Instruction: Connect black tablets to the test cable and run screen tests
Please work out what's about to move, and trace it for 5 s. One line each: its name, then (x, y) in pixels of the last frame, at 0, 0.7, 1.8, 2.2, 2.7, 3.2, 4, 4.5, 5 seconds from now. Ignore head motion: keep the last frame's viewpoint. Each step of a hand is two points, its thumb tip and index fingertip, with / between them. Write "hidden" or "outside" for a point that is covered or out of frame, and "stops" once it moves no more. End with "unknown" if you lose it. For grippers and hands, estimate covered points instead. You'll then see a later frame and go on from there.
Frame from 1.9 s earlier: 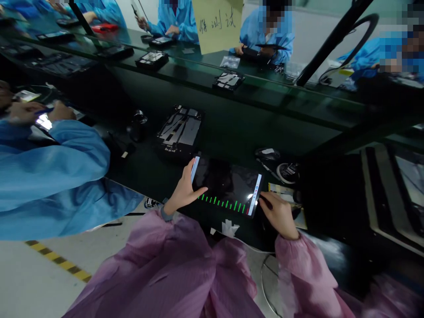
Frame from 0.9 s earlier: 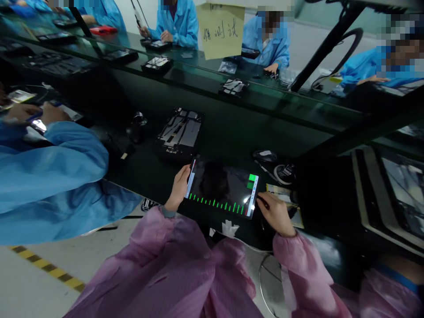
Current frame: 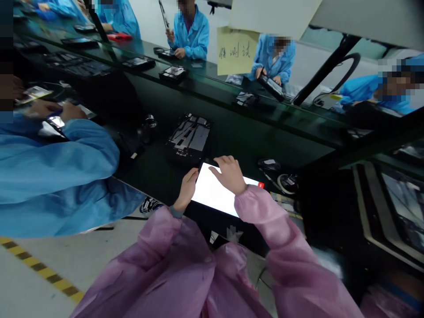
black tablet: (225, 190) (229, 193) (221, 193) (218, 194) (219, 194) (216, 194) (216, 194) (216, 194) (221, 198)
orange flex test cable: hidden hidden (274, 223) (274, 223) (274, 223) (274, 223) (279, 229) (272, 207) (277, 220)
yellow-edged battery with test board: (285, 203) (285, 203) (285, 215) (279, 215) (286, 216) (290, 219) stops
left hand: (198, 173)/(203, 174) (196, 170)/(203, 173) (197, 172)/(202, 176) (197, 173)/(201, 176) (208, 179)/(204, 170) (274, 250)/(273, 251) (279, 237)/(285, 230) (268, 208)/(267, 207) (239, 200)/(237, 187)
right hand: (212, 168)/(213, 164) (238, 223)/(234, 226) (296, 219)/(290, 210) (289, 212)/(284, 205) (306, 234)/(293, 224) (280, 251)/(276, 249) (295, 242)/(289, 240) (275, 213)/(273, 210) (278, 218)/(275, 212)

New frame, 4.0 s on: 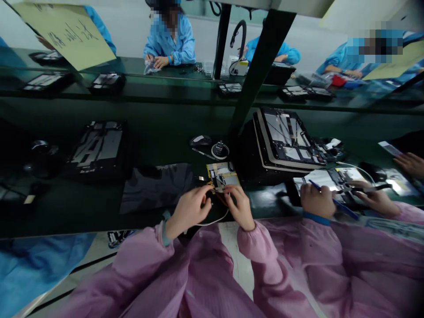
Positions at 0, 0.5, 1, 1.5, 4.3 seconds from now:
black tablet: (158, 188) (158, 188) (162, 188) (166, 182) (128, 105)
orange flex test cable: (213, 188) (211, 173) (217, 183) (225, 195) (225, 195)
left hand: (208, 195)/(214, 187) (204, 176)/(205, 176) (164, 183)/(163, 172) (127, 191)/(130, 183) (79, 168)/(78, 162)
right hand: (224, 192)/(220, 193) (213, 177)/(212, 175) (206, 180)/(203, 177) (192, 180)/(192, 171) (121, 139)/(125, 142)

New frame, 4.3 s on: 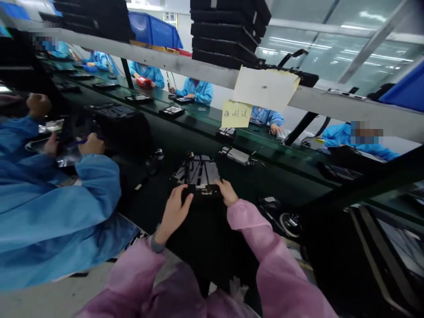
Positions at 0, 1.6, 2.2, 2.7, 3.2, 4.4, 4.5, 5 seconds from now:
black tablet: (197, 173) (234, 246) (242, 254) (298, 301) (240, 259) (254, 251) (257, 245) (257, 245)
left hand: (190, 194)/(188, 186) (196, 258)/(200, 243) unknown
right hand: (214, 178)/(212, 180) (264, 265)/(258, 252) (272, 263)/(267, 254) (325, 288)/(304, 273) (262, 257)/(258, 248) (296, 229)/(293, 216) stops

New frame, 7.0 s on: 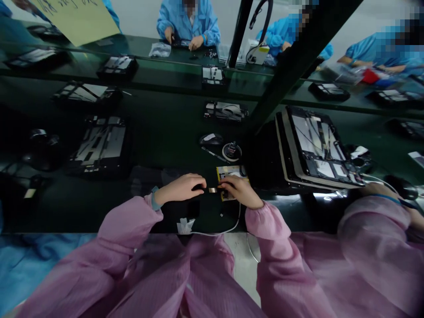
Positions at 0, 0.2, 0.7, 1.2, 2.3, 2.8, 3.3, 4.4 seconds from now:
orange flex test cable: (215, 190) (210, 204) (212, 187) (217, 189) (202, 207) (199, 205) (200, 202) (197, 207)
left hand: (203, 190)/(205, 190) (202, 190)/(203, 190) (208, 187)/(209, 187) (211, 191)/(214, 188) (215, 179)/(215, 177) (213, 184)/(215, 179) (215, 184)/(217, 182) (219, 186)/(216, 185)
right hand: (221, 183)/(217, 184) (228, 187)/(222, 188) (225, 199)/(218, 197) (230, 190)/(231, 180) (227, 192)/(219, 182) (231, 189)/(224, 183) (224, 182)/(220, 182) (230, 182)/(225, 180)

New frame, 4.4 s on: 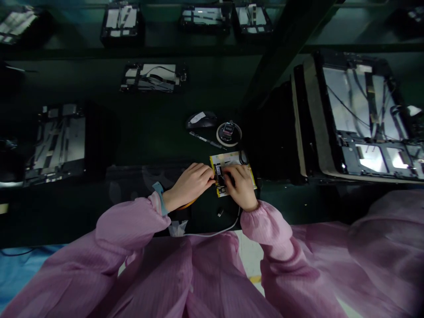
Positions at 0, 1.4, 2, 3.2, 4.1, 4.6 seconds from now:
orange flex test cable: (193, 201) (194, 202) (196, 201) (199, 201) (210, 186) (196, 216)
left hand: (214, 181)/(211, 179) (214, 181)/(211, 181) (215, 181)/(212, 181) (215, 180)/(211, 181) (213, 184)/(215, 176) (181, 216)/(192, 209)
right hand: (227, 174)/(221, 172) (226, 176)/(220, 173) (225, 177)/(220, 173) (224, 178)/(218, 173) (220, 185)/(215, 179) (219, 190)/(217, 191)

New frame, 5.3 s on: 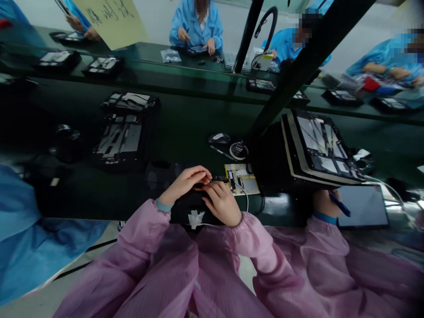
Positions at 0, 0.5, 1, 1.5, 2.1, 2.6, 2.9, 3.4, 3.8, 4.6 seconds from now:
orange flex test cable: (219, 183) (226, 184) (232, 180) (233, 179) (230, 181) (237, 183) (236, 183) (237, 188) (236, 190) (230, 190)
yellow-edged battery with test board: (241, 178) (241, 178) (241, 178) (241, 178) (241, 178) (239, 180) (239, 180) (239, 179) (238, 179) (231, 180)
left hand: (206, 173)/(210, 177) (213, 181)/(216, 178) (223, 186)/(225, 189) (223, 186)/(224, 187) (223, 187)/(224, 190) (223, 190)/(225, 191) (224, 190)/(224, 191) (228, 192)/(230, 193) (228, 192)/(230, 195) (135, 194)/(137, 189)
right hand: (203, 198)/(200, 190) (228, 188)/(225, 191) (228, 187)/(224, 186) (228, 186)/(224, 188) (227, 186)/(223, 188) (245, 171)/(240, 169) (243, 172)/(238, 170) (244, 174)/(238, 169) (245, 175)/(239, 169) (195, 208)/(186, 200)

